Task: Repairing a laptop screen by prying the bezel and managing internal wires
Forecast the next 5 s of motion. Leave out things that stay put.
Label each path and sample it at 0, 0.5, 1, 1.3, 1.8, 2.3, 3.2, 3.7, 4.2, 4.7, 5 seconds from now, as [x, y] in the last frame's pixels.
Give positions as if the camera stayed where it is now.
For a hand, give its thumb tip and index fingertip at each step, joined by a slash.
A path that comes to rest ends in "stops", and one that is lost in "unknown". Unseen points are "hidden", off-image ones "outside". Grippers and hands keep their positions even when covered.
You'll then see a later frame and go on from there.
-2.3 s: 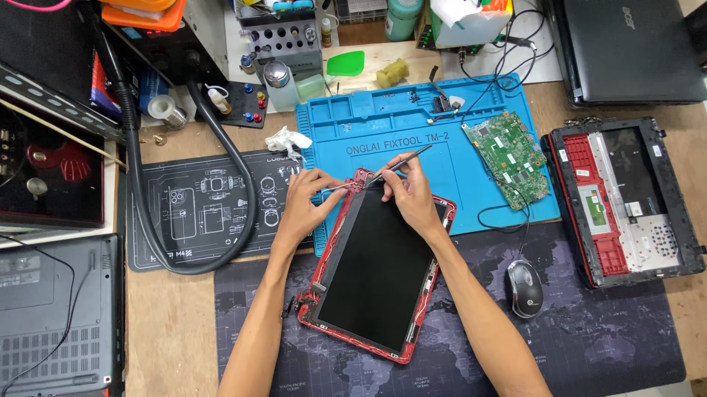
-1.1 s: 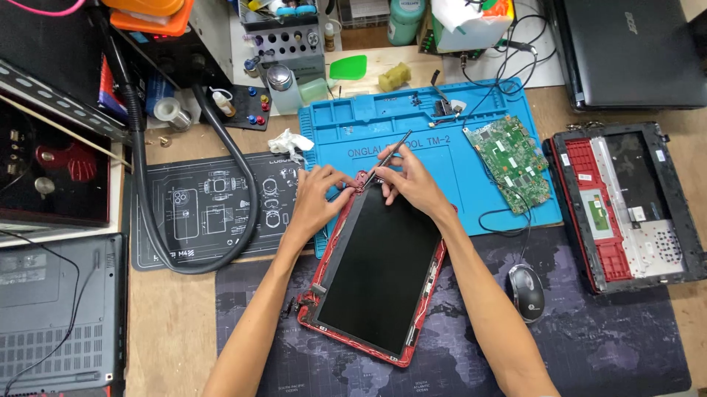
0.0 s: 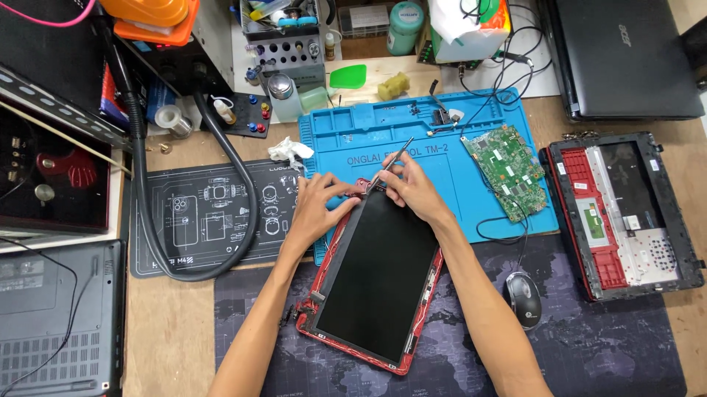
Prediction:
left hand: [360, 200]/[361, 192] [357, 197]/[360, 190] [354, 196]/[355, 192] [356, 195]/[357, 192] [356, 195]/[358, 191] [357, 196]/[358, 190] [352, 191]/[356, 185] stops

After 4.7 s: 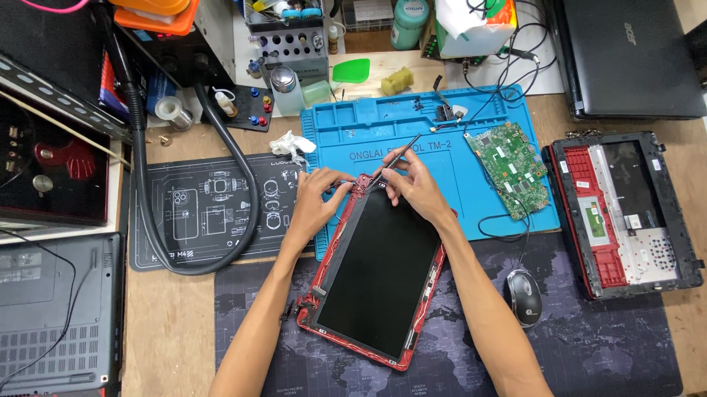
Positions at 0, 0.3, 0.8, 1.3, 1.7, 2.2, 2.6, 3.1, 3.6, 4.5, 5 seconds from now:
metal tweezers: [394, 160] [403, 155] [405, 155] [405, 155] [405, 155] [408, 153] [409, 153] [409, 154] [408, 154] [400, 160] [405, 156]
left hand: [351, 184]/[356, 180] [351, 184]/[356, 179] [358, 191]/[360, 188] [362, 189]/[364, 185] [367, 190]/[367, 191] [369, 188]/[366, 190] [367, 186]/[365, 187] [363, 185]/[366, 180] [368, 187]/[365, 185] [361, 186]/[364, 186] [362, 182]/[364, 183]
right hand: [384, 171]/[386, 160] [391, 162]/[396, 153] [392, 163]/[396, 153] [393, 162]/[396, 153] [392, 162]/[396, 154] [399, 155]/[403, 149] [399, 156]/[403, 149] [399, 156]/[404, 149] [399, 156]/[403, 148] [388, 169]/[390, 158] [394, 161]/[397, 152]

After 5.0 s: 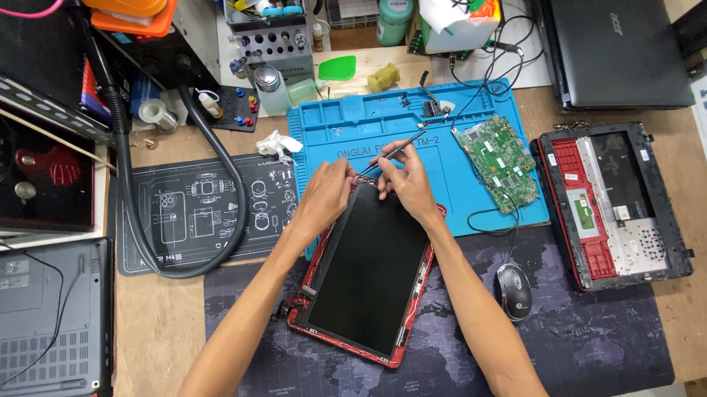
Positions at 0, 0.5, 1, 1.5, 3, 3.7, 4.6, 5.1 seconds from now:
red-framed laptop screen assembly: [366, 271] [366, 271] [366, 271] [366, 271] [366, 277] [371, 288] stops
metal tweezers: [391, 153] [392, 153] [392, 154] [392, 153] [444, 204] [350, 198] [347, 206] [383, 192]
left hand: [349, 180]/[352, 181] [351, 188]/[345, 182] [354, 190]/[349, 188] [356, 183]/[353, 183] [321, 193]/[322, 191] [298, 215]/[295, 215] [303, 217]/[300, 218] [304, 216]/[303, 215]
right hand: [380, 159]/[384, 150] [380, 159]/[385, 150] [381, 159]/[385, 149] [382, 159]/[384, 149] [428, 202]/[437, 196] [335, 206]/[339, 199] [323, 213]/[328, 207] [368, 198]/[373, 190]

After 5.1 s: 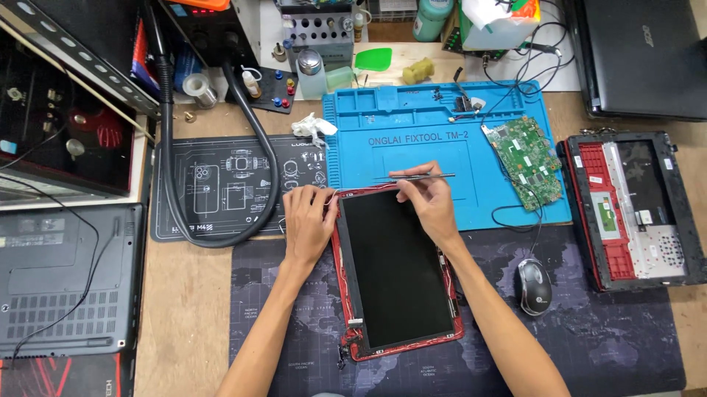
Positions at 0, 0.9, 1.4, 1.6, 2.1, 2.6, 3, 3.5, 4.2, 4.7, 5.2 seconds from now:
metal tweezers: [415, 176] [412, 182] [410, 184] [413, 182] [427, 182] [418, 188] [424, 184] [436, 183] [436, 180] [447, 180] [440, 183]
left hand: [335, 196]/[333, 195] [363, 186]/[361, 189] [369, 185]/[366, 186] [370, 187]/[367, 187] [374, 189]/[372, 186] [378, 190]/[375, 189] [381, 186]/[378, 187] [385, 186]/[380, 185] [392, 190]/[388, 185] [396, 185]/[394, 184] [400, 187]/[398, 186]
right hand: [401, 182]/[405, 174] [398, 186]/[402, 180] [397, 187]/[402, 181] [399, 186]/[405, 181] [413, 184]/[418, 179] [401, 190]/[407, 184] [410, 186]/[415, 181] [423, 182]/[427, 179] [423, 181]/[424, 179] [434, 181]/[437, 177] [426, 184]/[426, 183]

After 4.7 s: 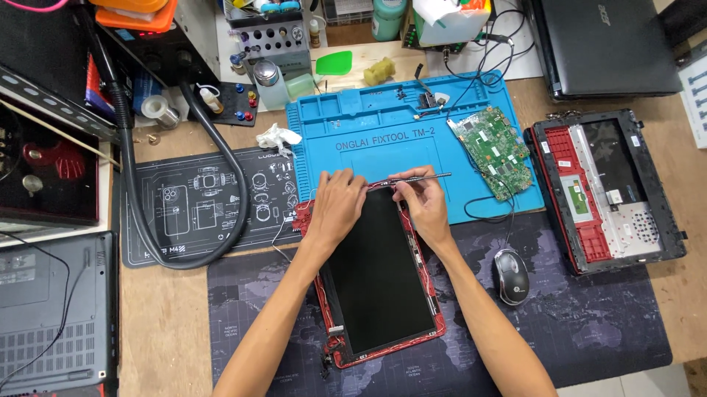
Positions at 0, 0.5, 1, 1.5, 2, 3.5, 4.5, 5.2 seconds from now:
metal tweezers: [412, 179] [406, 182] [416, 178] [424, 175] [432, 176] stops
left hand: [365, 188]/[363, 187] [369, 189]/[367, 188] [371, 184]/[368, 182] [373, 185]/[372, 183] [379, 179]/[378, 178] [392, 182]/[389, 185] [382, 180]/[380, 179] [388, 179]/[385, 183]
right hand: [400, 181]/[402, 177] [393, 185]/[392, 183] [400, 180]/[401, 178] [411, 177]/[414, 172] [420, 175]/[423, 172] stops

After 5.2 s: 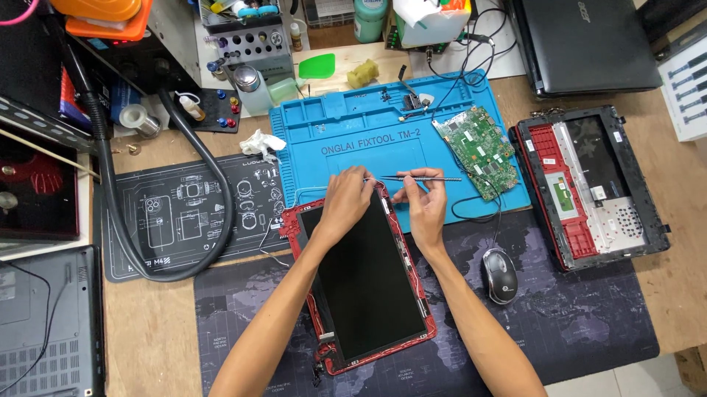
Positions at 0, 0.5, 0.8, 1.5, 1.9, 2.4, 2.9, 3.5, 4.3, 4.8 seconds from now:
red-framed laptop screen assembly: [362, 275] [362, 275] [362, 275] [362, 275] [362, 275] [359, 282] [347, 245] [345, 250] stops
metal tweezers: [421, 179] [421, 179] [421, 179] [428, 177] [427, 177] [429, 174] [399, 171] [334, 172] [331, 175] [339, 173]
left hand: [374, 182]/[372, 186] [374, 181]/[371, 186] [384, 185]/[381, 190] [377, 189]/[374, 190] [361, 194]/[355, 191] [363, 205]/[360, 196] [285, 202]/[278, 205] [283, 198]/[282, 187] [288, 193]/[289, 194] [299, 200]/[296, 199]
right hand: [409, 177]/[413, 174] [409, 177]/[413, 174] [409, 177]/[413, 174] [417, 174]/[420, 173] [416, 174]/[420, 173] [419, 171]/[424, 169] [386, 177]/[392, 168] [322, 180]/[324, 172] [317, 184]/[319, 177] [327, 180]/[329, 172]

